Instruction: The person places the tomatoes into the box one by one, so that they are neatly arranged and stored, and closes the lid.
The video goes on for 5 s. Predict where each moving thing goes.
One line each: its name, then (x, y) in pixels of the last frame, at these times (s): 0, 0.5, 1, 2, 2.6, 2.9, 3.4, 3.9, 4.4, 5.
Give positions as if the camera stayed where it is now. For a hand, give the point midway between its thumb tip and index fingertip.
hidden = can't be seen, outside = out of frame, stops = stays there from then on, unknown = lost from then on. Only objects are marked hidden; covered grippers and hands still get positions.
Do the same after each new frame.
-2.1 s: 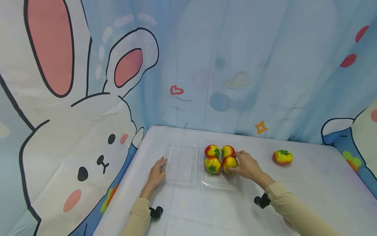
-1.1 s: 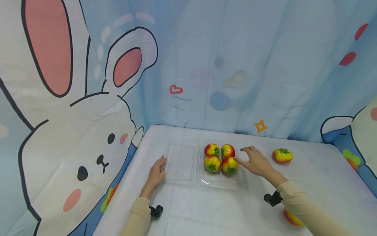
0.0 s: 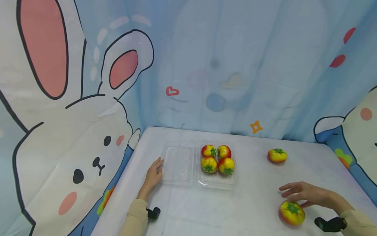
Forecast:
red and yellow tomato: (292, 213) (293, 215) (284, 207) (213, 168) (210, 174) stops
right hand: (291, 191) (293, 201) (286, 195) (223, 164) (220, 172) (222, 169) (256, 140) (294, 142) (290, 150) (287, 151)

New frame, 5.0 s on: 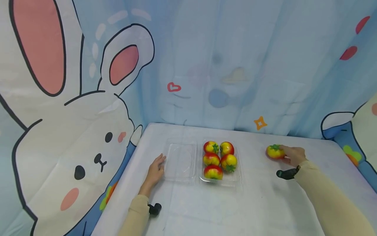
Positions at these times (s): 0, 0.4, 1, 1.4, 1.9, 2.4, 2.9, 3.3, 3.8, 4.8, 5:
red and yellow tomato: (275, 152) (269, 150) (250, 150) (238, 157) (234, 167) (233, 171) stops
right hand: (292, 148) (285, 146) (265, 144) (252, 151) (247, 161) (244, 166) (243, 169) (244, 172) (243, 171) (252, 166) (251, 167)

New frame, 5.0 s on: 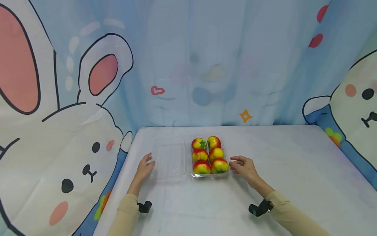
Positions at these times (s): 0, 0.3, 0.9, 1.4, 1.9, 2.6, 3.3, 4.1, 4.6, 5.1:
clear plastic clamshell box: (188, 159) (188, 159) (189, 158) (189, 156) (195, 154) (205, 154) (209, 156) stops
left hand: (164, 155) (164, 152) (165, 142) (173, 133) (181, 128) (200, 124) (210, 131) (221, 138) (224, 142) (225, 144)
right hand: (239, 159) (239, 159) (239, 159) (240, 160) (240, 160) (244, 162) (249, 163) (250, 169) (248, 171) (243, 177)

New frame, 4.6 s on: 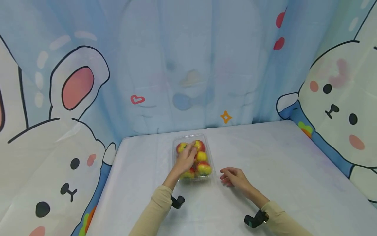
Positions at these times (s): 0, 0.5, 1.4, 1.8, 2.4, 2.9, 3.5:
right hand: (231, 170) (226, 176) (223, 173) (223, 174) (222, 175) (226, 152) unknown

